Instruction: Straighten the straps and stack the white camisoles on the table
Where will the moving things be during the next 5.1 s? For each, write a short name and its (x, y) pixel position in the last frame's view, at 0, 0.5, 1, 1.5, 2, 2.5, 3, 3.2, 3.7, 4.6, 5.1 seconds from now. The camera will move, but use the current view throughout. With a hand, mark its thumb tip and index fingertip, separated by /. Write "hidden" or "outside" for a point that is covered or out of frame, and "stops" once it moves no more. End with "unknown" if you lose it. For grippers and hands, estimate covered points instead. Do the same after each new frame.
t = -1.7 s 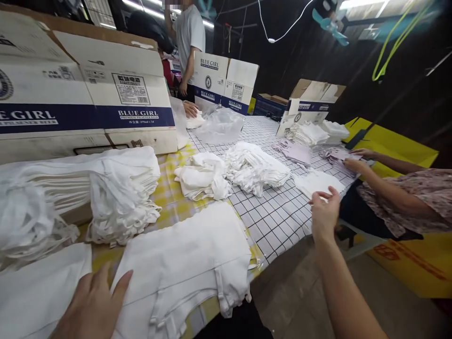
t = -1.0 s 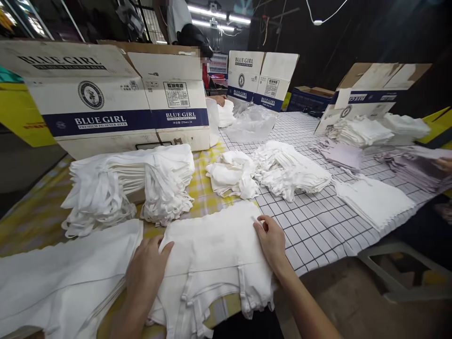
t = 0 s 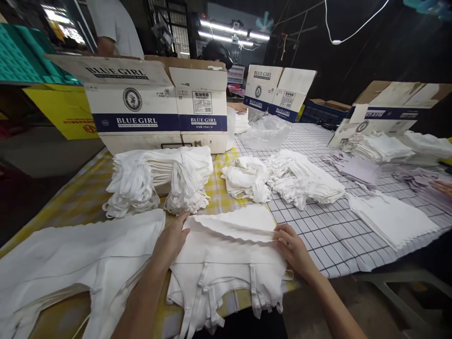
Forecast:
left hand: (187, 227)/(189, 212) (194, 229)/(203, 225) (217, 229)/(216, 229) (229, 225)/(231, 228) (227, 221)/(229, 226) stops
right hand: (278, 238)/(275, 242) (276, 244)/(275, 248) (278, 243)/(274, 245) (265, 230)/(262, 224) (236, 223)/(233, 225) stops

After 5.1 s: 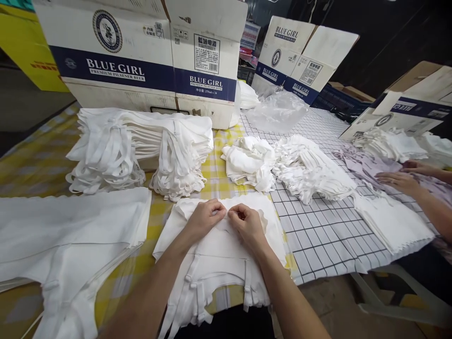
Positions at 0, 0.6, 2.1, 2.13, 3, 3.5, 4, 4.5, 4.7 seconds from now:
white camisole: (222, 247) (222, 248) (211, 256) (212, 256) (225, 247) (226, 249) (223, 254) (224, 246) (222, 245)
left hand: (226, 210)/(226, 217) (224, 210)/(225, 215) (172, 222)/(167, 220) (172, 222)/(167, 220) (226, 213)/(226, 215) (223, 211)/(221, 216) (190, 228)/(193, 212) (196, 291)/(199, 266) (190, 286)/(198, 263)
right hand: (233, 213)/(230, 215) (236, 211)/(232, 215) (239, 212)/(236, 217) (240, 212)/(236, 217) (241, 210)/(235, 214) (242, 210)/(237, 208) (260, 234)/(257, 227) (255, 262)/(255, 251) (252, 273)/(247, 258)

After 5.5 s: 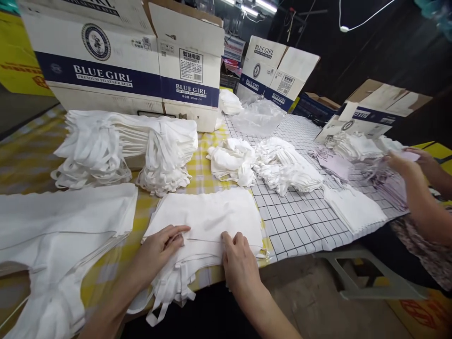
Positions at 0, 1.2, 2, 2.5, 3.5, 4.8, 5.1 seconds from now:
left hand: (182, 236)/(188, 229) (183, 217)/(184, 225) (151, 274)/(156, 259) unknown
right hand: (235, 250)/(226, 238) (233, 220)/(233, 228) (262, 264)/(260, 262) (266, 276)/(266, 281) (248, 296)/(248, 302) (226, 253)/(228, 258) (242, 226)/(244, 213)

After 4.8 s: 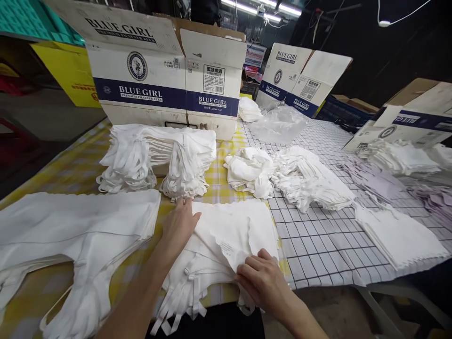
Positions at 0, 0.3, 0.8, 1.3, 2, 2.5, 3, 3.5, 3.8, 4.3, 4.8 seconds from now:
white camisole: (222, 237) (222, 243) (225, 249) (252, 192) (226, 258) (231, 254) (229, 251) (232, 264) (235, 264) (239, 272) (232, 264)
left hand: (199, 211)/(192, 202) (194, 209)/(190, 212) (195, 215)/(193, 224) (187, 150)/(192, 156) (194, 242)/(195, 242) (207, 252)/(201, 230) (208, 247)/(207, 244) (214, 243)/(223, 242) (216, 239)/(226, 233) (227, 240)/(232, 234) (227, 222)/(228, 225)
right hand: (240, 273)/(242, 278) (258, 245)/(261, 230) (263, 231)/(262, 238) (331, 185)/(321, 189) (271, 248)/(272, 255) (273, 245)/(273, 255) (250, 251)/(256, 238) (263, 244)/(254, 239) (262, 237)/(252, 233) (256, 245)/(252, 243) (245, 258)/(231, 238)

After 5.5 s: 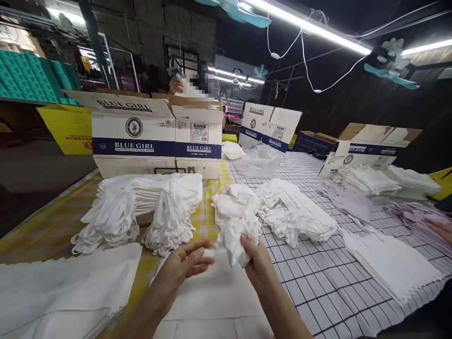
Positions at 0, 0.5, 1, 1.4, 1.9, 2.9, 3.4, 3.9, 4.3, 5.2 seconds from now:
white camisole: (237, 238) (224, 243) (219, 233) (218, 184) (216, 188) (217, 192) stops
white camisole: (215, 301) (215, 301) (215, 301) (215, 301) (215, 301) (215, 301) (215, 301) (215, 301) (212, 306) (213, 291)
left hand: (208, 250)/(212, 240) (224, 239)/(222, 230) (218, 225)/(219, 221) (220, 179)/(217, 179) (216, 188)/(213, 187) unknown
right hand: (242, 236)/(241, 225) (233, 236)/(226, 228) (233, 235)/(232, 222) (249, 231)/(249, 228) (249, 229)/(247, 230) (259, 233)/(259, 231) (266, 263)/(266, 259) (254, 312)/(252, 305) outside/(240, 319) (247, 289)/(244, 297)

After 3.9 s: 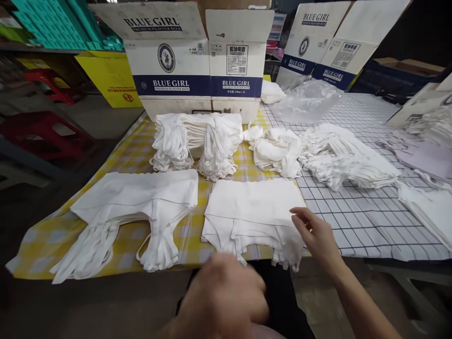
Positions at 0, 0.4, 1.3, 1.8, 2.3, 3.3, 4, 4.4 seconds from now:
white camisole: (254, 213) (258, 211) (258, 203) (259, 204) (258, 209) (255, 210) (254, 210) (260, 200)
left hand: (216, 228)/(215, 225) (242, 231)/(236, 215) (236, 197)/(235, 204) (222, 215)/(222, 208) (224, 243)/(223, 230) (222, 194)/(215, 189) (222, 182)/(220, 180) (222, 166)/(217, 168)
right hand: (296, 218)/(293, 214) (282, 234)/(279, 223) (287, 206)/(283, 211) (304, 220)/(303, 224) (300, 239)/(302, 248) (306, 201)/(306, 203) (299, 192)/(301, 195) (314, 178)/(313, 182)

